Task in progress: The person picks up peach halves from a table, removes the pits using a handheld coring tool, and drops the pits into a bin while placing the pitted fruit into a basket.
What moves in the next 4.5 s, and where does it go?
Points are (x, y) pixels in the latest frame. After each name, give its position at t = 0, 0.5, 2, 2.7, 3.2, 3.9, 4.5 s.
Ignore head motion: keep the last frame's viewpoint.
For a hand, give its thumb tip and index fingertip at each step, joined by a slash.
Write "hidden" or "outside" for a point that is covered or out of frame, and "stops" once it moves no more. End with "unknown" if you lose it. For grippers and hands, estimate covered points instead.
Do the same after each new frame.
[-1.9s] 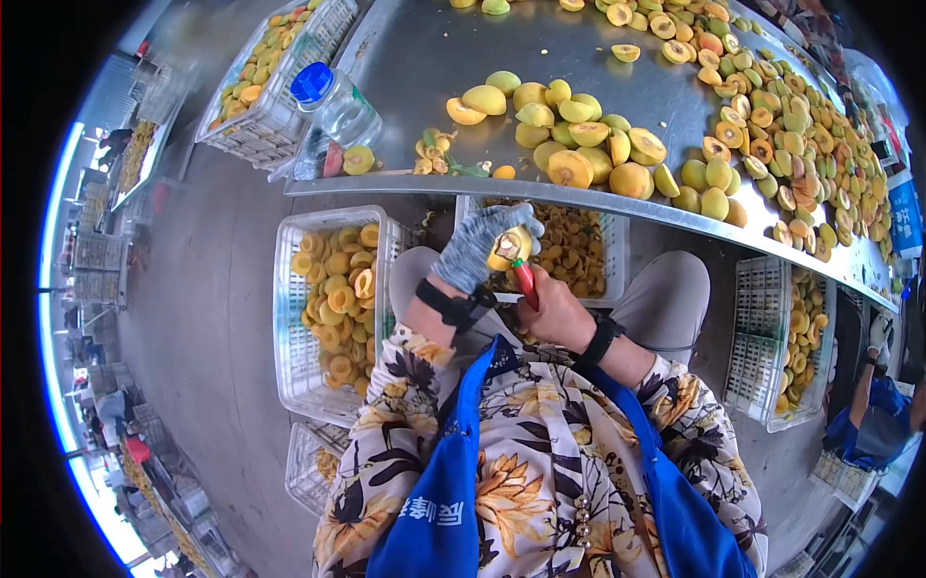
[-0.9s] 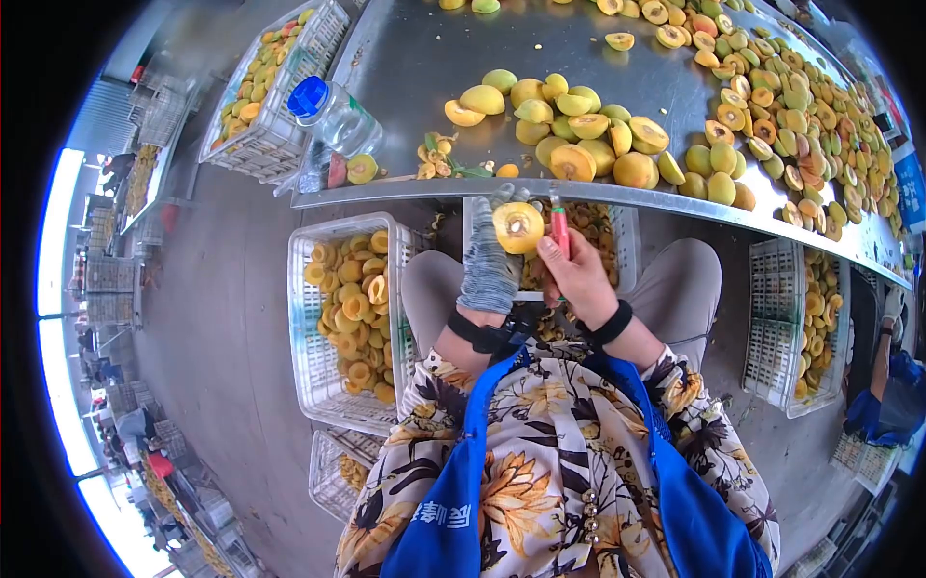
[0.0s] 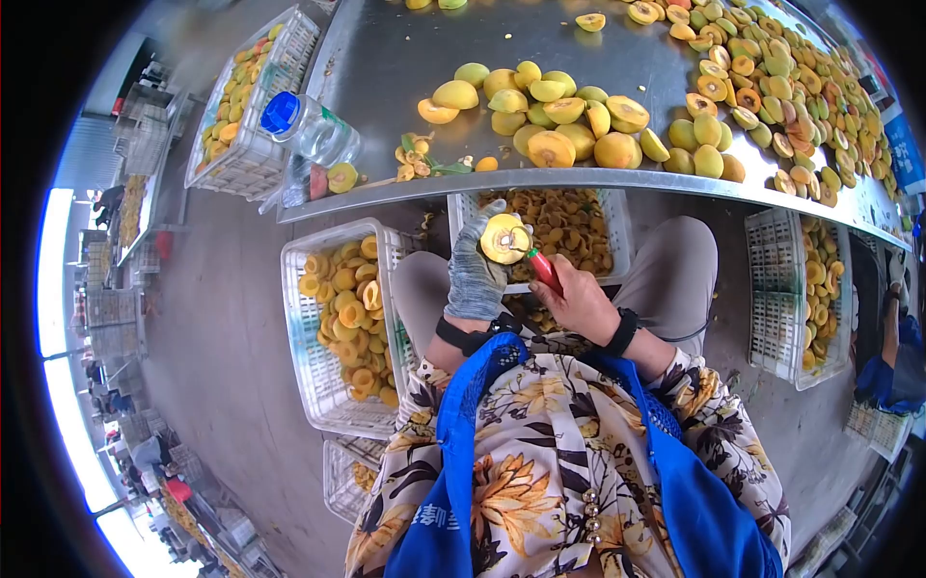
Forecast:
red-handled coring tool: (541, 267) (549, 273) (532, 285) (572, 247) (560, 251) (564, 189) (513, 247)
yellow peach half: (505, 238) (537, 242) (541, 257) (374, 292) hidden hidden hidden
yellow peach half: (437, 113) (437, 113) (437, 113) (437, 113) (437, 113) (496, 178) (481, 215)
left hand: (486, 218)/(499, 207) (521, 218)/(532, 214) (524, 225)/(554, 236) (335, 267)/(376, 266) (353, 211)/(343, 204) (506, 213)/(487, 132) (443, 198)/(481, 189)
right hand: (534, 286)/(548, 268) (543, 292)/(556, 281) (536, 325)/(518, 313) (566, 269)/(570, 256) (554, 270)/(563, 255) (546, 211)/(554, 189) (506, 270)/(517, 243)

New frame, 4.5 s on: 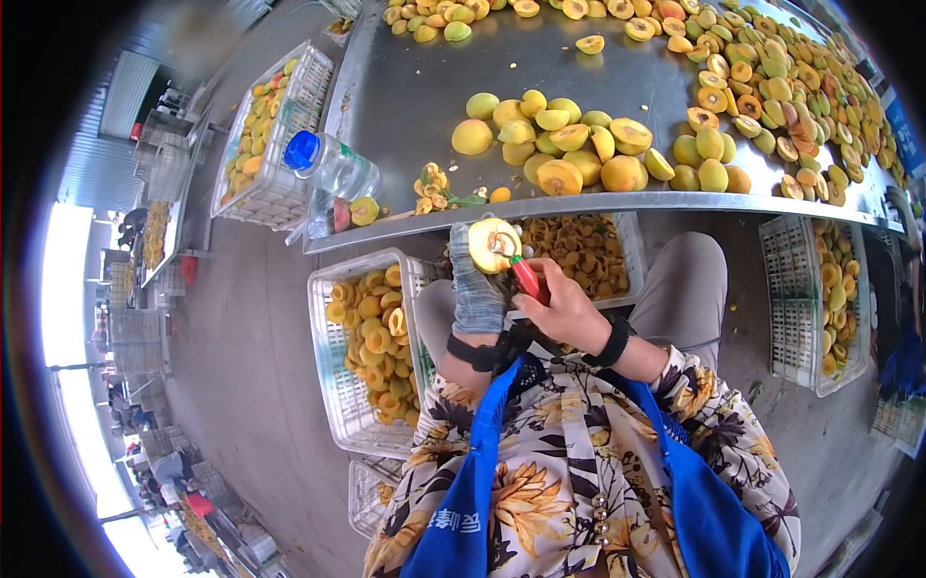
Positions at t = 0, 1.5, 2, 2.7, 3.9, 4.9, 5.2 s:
red-handled coring tool: (524, 275) (550, 302) (544, 314) (536, 315) (538, 318) (563, 287) (571, 302)
yellow peach half: (493, 246) (532, 275) (532, 291) (528, 278) (532, 276) hidden hidden
left hand: (457, 231)/(493, 220) (521, 244)/(537, 241) (534, 261)/(543, 256) (524, 254)/(527, 249) (514, 251)/(525, 248) (385, 264)/(376, 255) (488, 135)/(478, 110)
right hand: (518, 297)/(528, 270) (547, 328)/(552, 310) (538, 337)/(540, 324) (532, 348)/(522, 342) (531, 345)/(532, 339) (560, 310)/(574, 291) (565, 323)/(576, 294)

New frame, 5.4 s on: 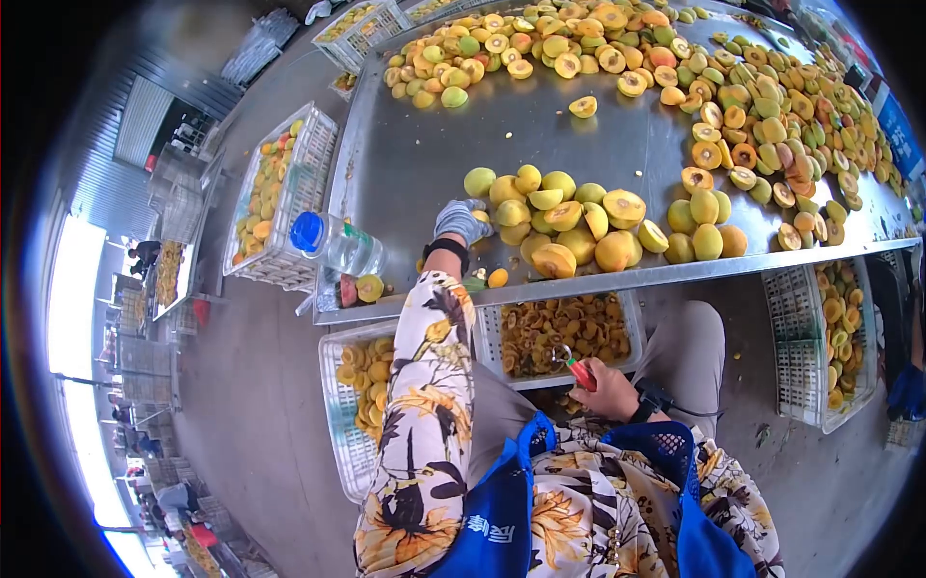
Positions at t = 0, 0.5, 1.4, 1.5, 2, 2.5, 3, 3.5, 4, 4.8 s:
red-handled coring tool: (580, 373) (540, 330) (557, 370) (554, 377) (544, 384) (583, 360) (578, 367) (591, 318) (555, 350) (548, 381)
yellow peach half: (479, 218) (515, 355) (543, 339) (544, 348) (541, 346) (462, 364) hidden hidden hidden hidden
orange-yellow peach half: (553, 260) (553, 260) (553, 260) (553, 260) (553, 260) (553, 260) (553, 260) (544, 308) (515, 332) (532, 352)
left hand: (490, 228)/(481, 204) (506, 300)/(531, 322) (524, 330)/(523, 310) (528, 331)/(527, 313) (522, 329)/(528, 319) (435, 350)/(454, 346) (539, 277)/(529, 249) (548, 295)/(540, 276) (486, 312)/(507, 298) (526, 325)/(541, 322)
right hand: (572, 393)/(582, 366) (532, 356)/(538, 318) (551, 385)/(564, 372) (552, 392)/(562, 379) (539, 408)/(530, 405) (577, 379)/(590, 372) (574, 387)/(585, 376) (570, 342)/(591, 303) (539, 373)/(559, 353) (541, 403)/(543, 396)

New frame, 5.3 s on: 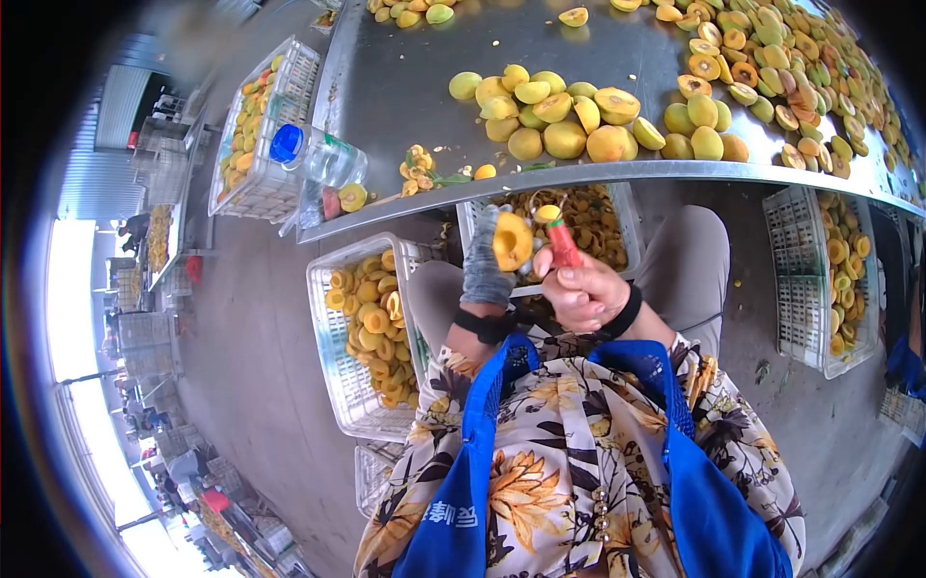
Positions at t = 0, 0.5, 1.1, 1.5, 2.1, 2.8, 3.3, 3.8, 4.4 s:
red-handled coring tool: (561, 244) (567, 256) (580, 251) (534, 255) (532, 276) (525, 280) (516, 290) (580, 237) (589, 247)
yellow peach half: (525, 143) (525, 143) (503, 157) (506, 227) (518, 245) (513, 239) (517, 237) hidden hidden
left hand: (489, 219)/(501, 212) (441, 192)/(429, 178) (503, 159)/(501, 134) (478, 198)/(500, 200) (509, 198)/(526, 219) (490, 196)/(514, 213) (491, 194)/(509, 206) (376, 299)/(371, 307) (515, 117)/(494, 103)
right hand: (557, 276)/(541, 273) (560, 280)/(571, 274) (573, 268)/(580, 238) (527, 274)/(546, 255) (540, 294)/(544, 279) (518, 308)/(507, 298) (521, 318)/(507, 303) (568, 257)/(575, 245) (577, 267)/(589, 247)

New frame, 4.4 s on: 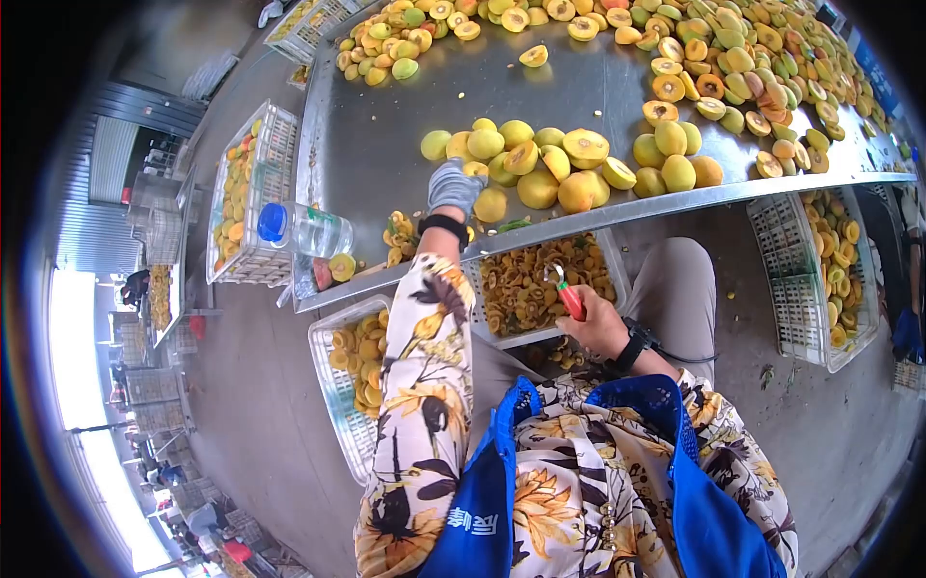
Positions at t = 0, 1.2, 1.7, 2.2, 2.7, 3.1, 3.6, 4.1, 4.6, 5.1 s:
red-handled coring tool: (570, 299) (530, 318) (517, 337) (518, 323) (515, 343) (514, 349) (506, 341) (530, 294) (544, 308) (527, 304)
yellow peach half: (475, 172) (501, 297) (497, 315) (496, 300) (494, 321) (491, 326) (490, 307) (398, 334) hidden hidden
yellow peach half: (491, 205) (491, 205) (491, 205) (491, 205) (491, 205) (491, 205) (491, 205) (491, 205) (490, 211) (437, 303)
left hand: (485, 177)/(464, 164) (473, 287)/(481, 269) (482, 284)/(498, 285) (463, 286)/(479, 273) (480, 285)/(495, 287) (477, 282)/(497, 291) (456, 278)/(494, 281) (377, 318)/(389, 315) (503, 209)/(485, 188) (436, 255)/(471, 249)
right hand: (559, 321)/(570, 299) (533, 335)/(538, 312) (530, 355)/(533, 337) (527, 344)/(532, 329) (522, 363)/(524, 347) (516, 375)/(512, 361) (506, 371)/(497, 366) (529, 322)/(526, 313) (537, 329)/(547, 306) (518, 328)/(529, 299)

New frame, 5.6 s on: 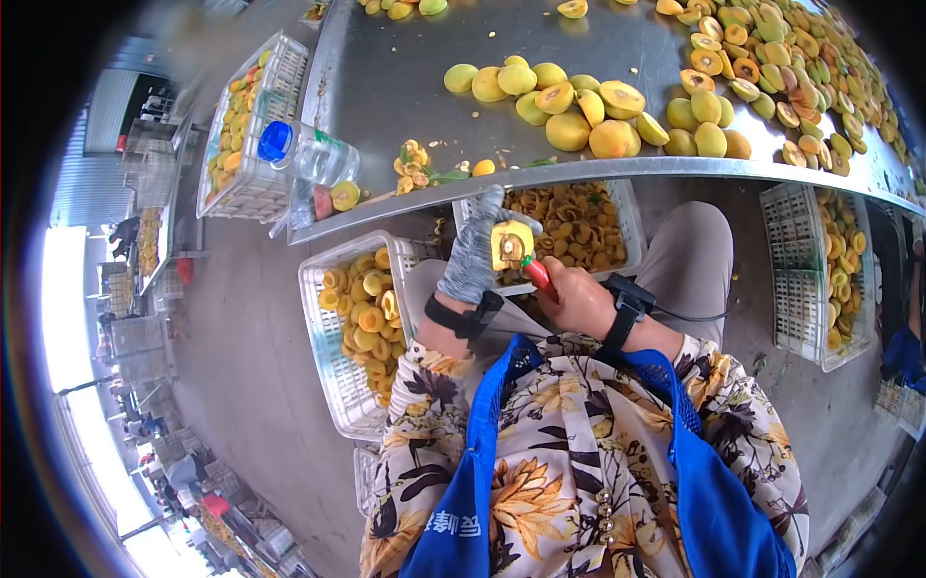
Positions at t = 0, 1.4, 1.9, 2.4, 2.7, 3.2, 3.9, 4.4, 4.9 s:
red-handled coring tool: (535, 272) (537, 274) (531, 283) (528, 285) (528, 281) (566, 252) (567, 278) (564, 303) (560, 297)
yellow peach half: (511, 246) (511, 250) (517, 255) (519, 248) (514, 248) (392, 308) hidden hidden hidden
white plastic basket of peach halves: (365, 331) (365, 331) (365, 331) (365, 331) (365, 331) (365, 331) (370, 344) (371, 345) (338, 348)
left hand: (488, 191)/(519, 212) (491, 205)/(518, 218) (504, 214)/(517, 219) (509, 214)/(526, 224) (495, 210)/(521, 224) (375, 288)/(384, 290) (345, 362)/(343, 366) (390, 388)/(392, 393) (388, 170)/(379, 156)
right hand: (539, 289)/(543, 273) (538, 296)/(542, 286) (533, 305)/(533, 296) (524, 326)/(512, 318) (529, 325)/(518, 316) (574, 268)/(581, 261) (567, 292)/(569, 275) (565, 318)/(572, 303) (559, 316)/(560, 293)

